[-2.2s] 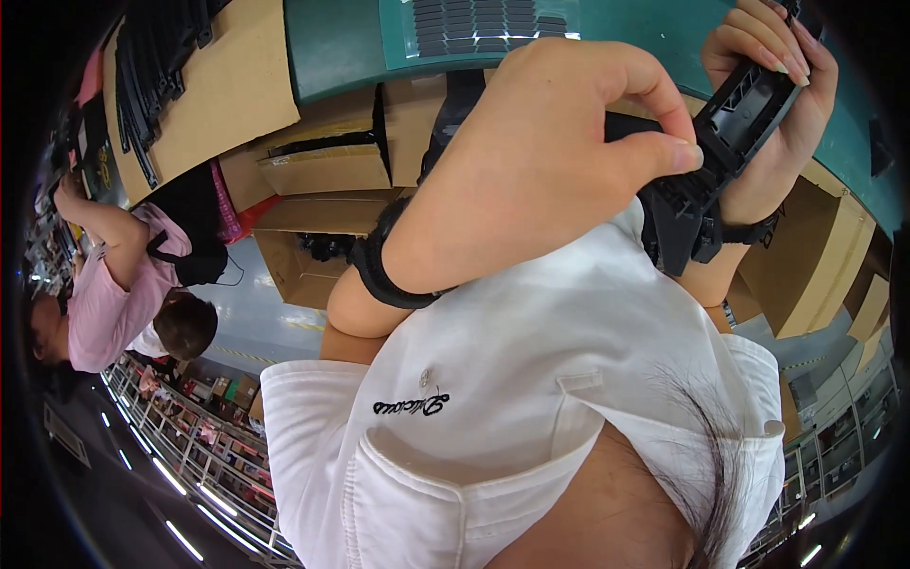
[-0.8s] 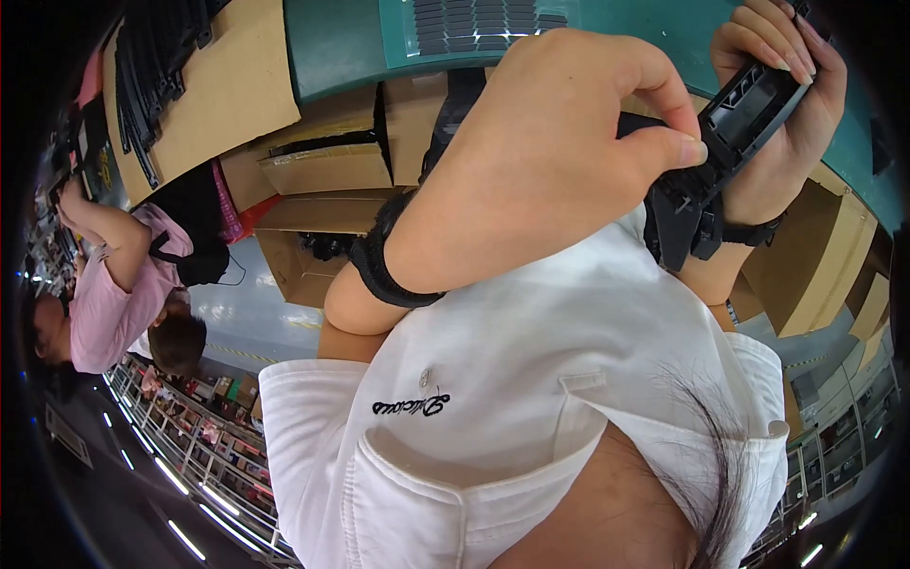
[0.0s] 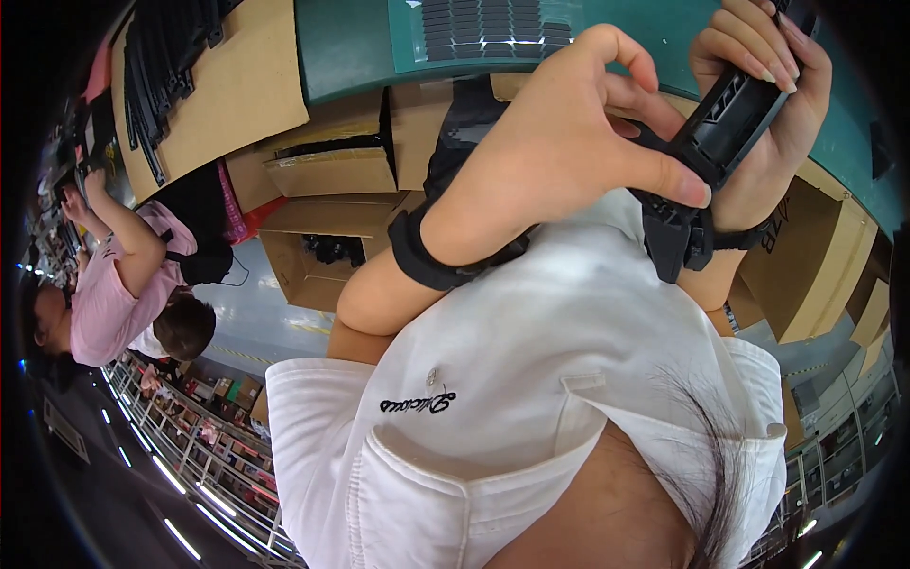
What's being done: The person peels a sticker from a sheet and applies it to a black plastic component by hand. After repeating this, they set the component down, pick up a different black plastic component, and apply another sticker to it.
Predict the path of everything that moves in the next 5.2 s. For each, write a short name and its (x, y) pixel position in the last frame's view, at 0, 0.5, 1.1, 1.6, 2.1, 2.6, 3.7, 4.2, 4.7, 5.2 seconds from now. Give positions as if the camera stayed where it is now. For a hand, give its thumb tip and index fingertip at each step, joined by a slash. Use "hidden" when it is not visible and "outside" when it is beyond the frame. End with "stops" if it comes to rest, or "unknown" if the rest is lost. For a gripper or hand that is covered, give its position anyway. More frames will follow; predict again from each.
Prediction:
stack of black plastic components: (734, 117) (749, 122) (738, 104) (749, 109) (753, 113) hidden (749, 115) (742, 105) (734, 100) (734, 98)
small black sticker: hidden hidden hidden (573, 37) (708, 169) (711, 174) hidden hidden hidden hidden
left hand: (692, 190)/(645, 99) (617, 87)/(598, 63) (547, 30)/(539, 20) (559, 43)/(553, 34) (694, 179)/(682, 165) (699, 187)/(687, 168) (689, 172)/(648, 110) (536, 42)/(530, 34) (560, 37)/(552, 34) (554, 35)/(551, 29)
right hand: (781, 15)/(784, 33) (791, 33)/(789, 38) (778, 26)/(773, 28) (784, 17)/(784, 30) (792, 21)/(798, 46) unknown

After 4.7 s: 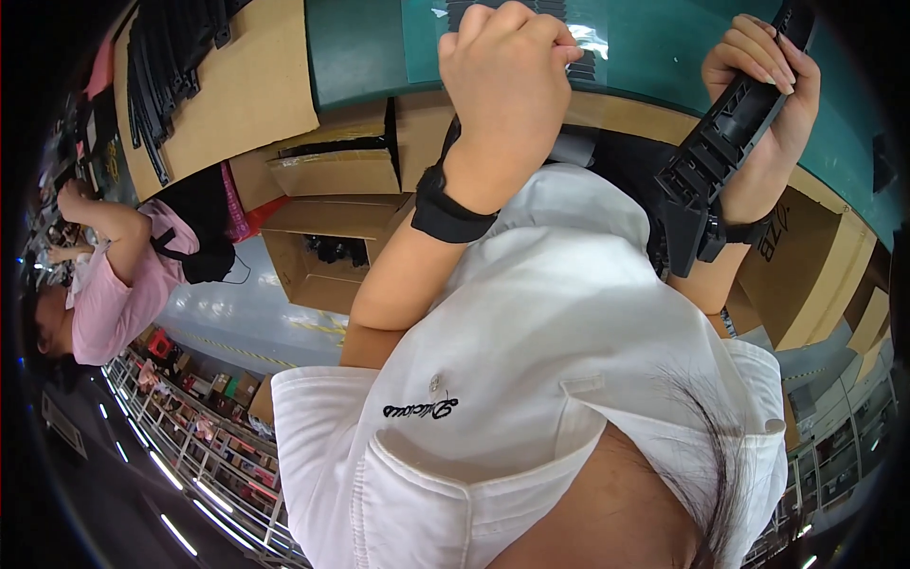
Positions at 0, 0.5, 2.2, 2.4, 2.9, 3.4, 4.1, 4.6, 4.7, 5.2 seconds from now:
stack of black plastic components: (739, 119) (740, 120) (749, 136) (751, 136) (753, 142) (748, 118) (756, 99) hidden hidden (156, 6)
left hand: (570, 51)/(562, 48) (564, 50)/(562, 44) (672, 190)/(661, 174) (673, 192)/(663, 175) (679, 201)/(668, 189) (658, 200)/(651, 104) (668, 183)/(671, 146) outside/(200, 7) (195, 3)/(181, 10) (165, 27)/(135, 48)
right hand: (786, 47)/(784, 53) (783, 32)/(788, 61) (804, 51)/(808, 80) (804, 50)/(810, 83) (809, 58)/(814, 96) (802, 53)/(803, 70) (780, 31)/(774, 45) (742, 188)/(708, 154) (739, 213)/(717, 192) (674, 186)/(664, 192)

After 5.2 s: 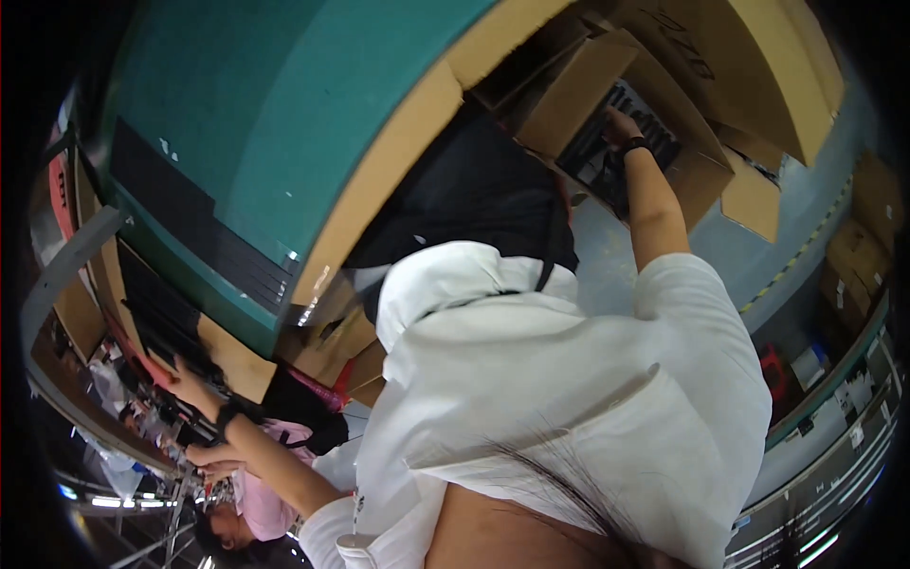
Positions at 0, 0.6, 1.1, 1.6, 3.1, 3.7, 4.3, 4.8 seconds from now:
stack of black plastic components: hidden hidden hidden (638, 151) (210, 218) (216, 191) (223, 189) (224, 228)
left hand: (175, 353)/(170, 369) (309, 420)/(301, 429) (312, 401)/(301, 406) (251, 404)/(250, 410) (223, 280)/(234, 241) (264, 278)/(242, 256) (319, 276)/(264, 260) (283, 325)/(295, 287)
right hand: (603, 107)/(604, 119) (548, 107)/(558, 116) (572, 128)/(586, 134) (624, 146)/(626, 147) (181, 191)/(186, 175) (179, 155)/(167, 118) (174, 148)/(170, 130) (186, 178)/(174, 141)

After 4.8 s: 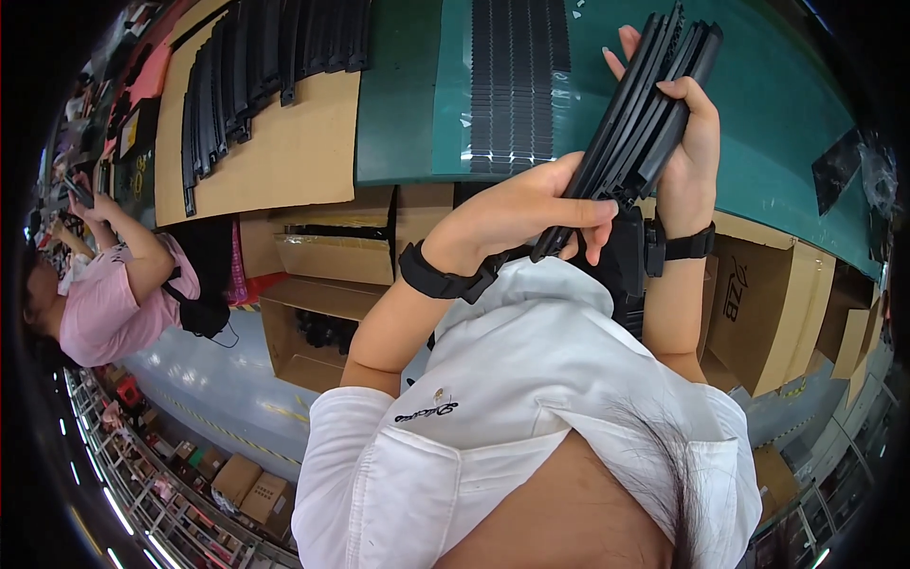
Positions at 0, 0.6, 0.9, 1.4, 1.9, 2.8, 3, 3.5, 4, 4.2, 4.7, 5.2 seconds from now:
stack of black plastic components: (637, 121) (600, 137) (594, 154) (576, 170) (590, 159) (572, 171) (578, 173) (589, 177) (653, 193) (674, 199) (676, 195) (668, 195)
left hand: (613, 206)/(610, 197) (611, 179)/(622, 191) (580, 184)/(609, 205) (559, 177)/(594, 204) (598, 200)/(611, 224) (600, 185)/(609, 195) (607, 199)/(613, 205) (613, 199)/(631, 217) (634, 189)/(663, 244) (612, 210)/(607, 208) (556, 173)/(552, 166) (555, 166)/(549, 166)
right hand: (666, 84)/(637, 39) (632, 67)/(605, 48) (717, 72)/(698, 56) (673, 120)/(625, 82) (668, 115)/(702, 88) (575, 111)/(559, 84) (582, 90)/(570, 72) (613, 103)/(568, 77) (716, 148)/(682, 108) (734, 149)/(708, 114) (728, 151)/(705, 123) (721, 141)/(696, 115)

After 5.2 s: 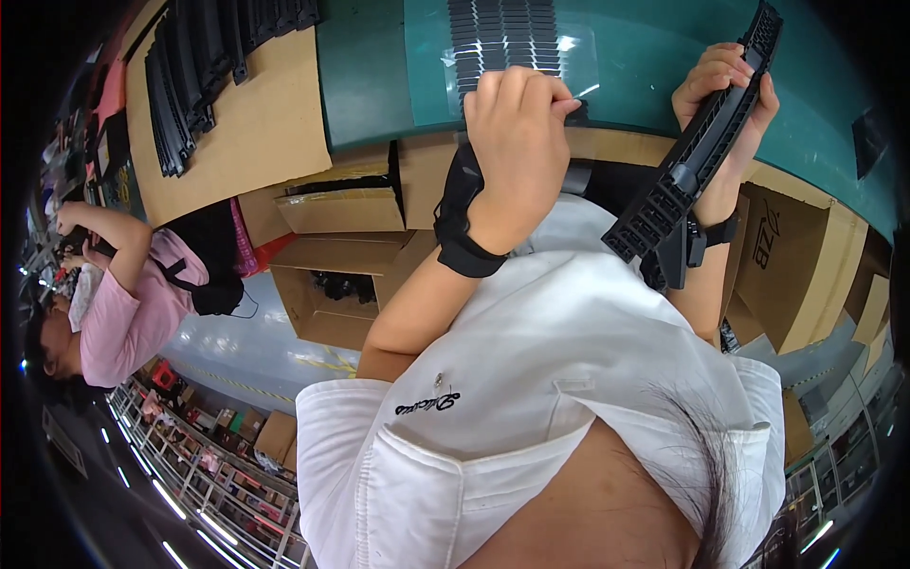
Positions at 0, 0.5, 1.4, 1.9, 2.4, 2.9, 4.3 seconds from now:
stack of black plastic components: (707, 142) (711, 161) (718, 176) (725, 176) (725, 173) (712, 166) (720, 183)
small black sticker: (579, 108) (660, 181) (691, 201) (693, 209) hidden hidden hidden
left hand: (569, 102)/(561, 103) (630, 174)/(623, 166) (668, 210)/(659, 191) (673, 220)/(661, 199) (665, 189)/(637, 142) (687, 198)/(660, 147) (687, 242)/(664, 164)
right hand: (771, 90)/(740, 53) (772, 76)/(741, 43) (793, 86)/(765, 68) (797, 88)/(769, 70) (796, 85)/(770, 70) (758, 84)/(722, 58) (756, 83)/(719, 59)

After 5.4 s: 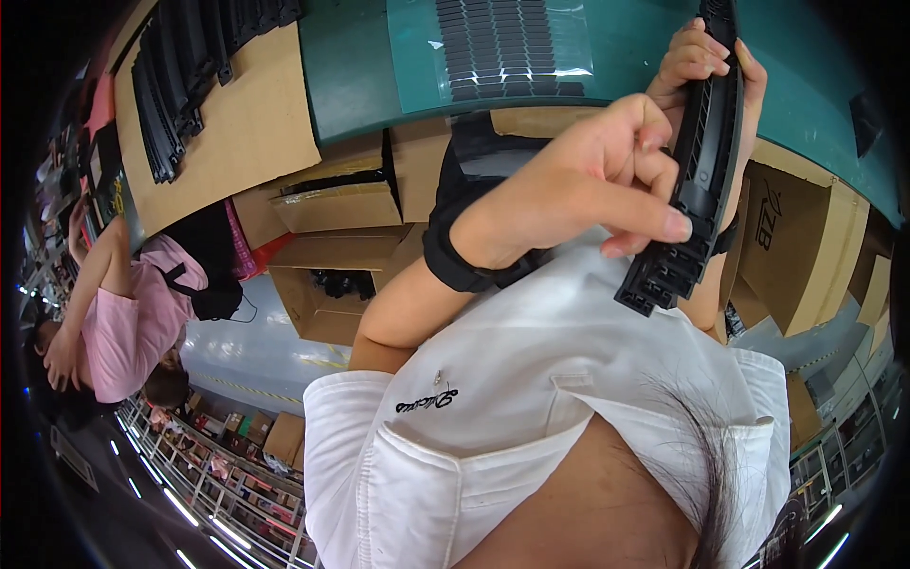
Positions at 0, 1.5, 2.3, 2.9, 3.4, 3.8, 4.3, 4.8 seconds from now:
stack of black plastic components: (707, 149) (704, 135) (715, 146) (709, 141) (711, 139) (710, 130) (705, 135) (710, 149)
small black sticker: hidden (569, 83) (676, 192) (677, 179) (670, 193) (678, 183) (664, 163) (676, 177)
left hand: (675, 234)/(649, 148) (553, 80)/(545, 79) (662, 200)/(657, 191) (656, 189)/(645, 178) (657, 202)/(652, 193) (665, 196)/(658, 186) (637, 171)/(631, 160) (659, 183)/(649, 175)
right hand: (742, 54)/(701, 28) (755, 70)/(723, 41) (772, 77)/(733, 39) (766, 57)/(733, 34) (769, 79)/(740, 34) (737, 82)/(755, 40) (769, 62)/(734, 29) (782, 76)/(744, 41)

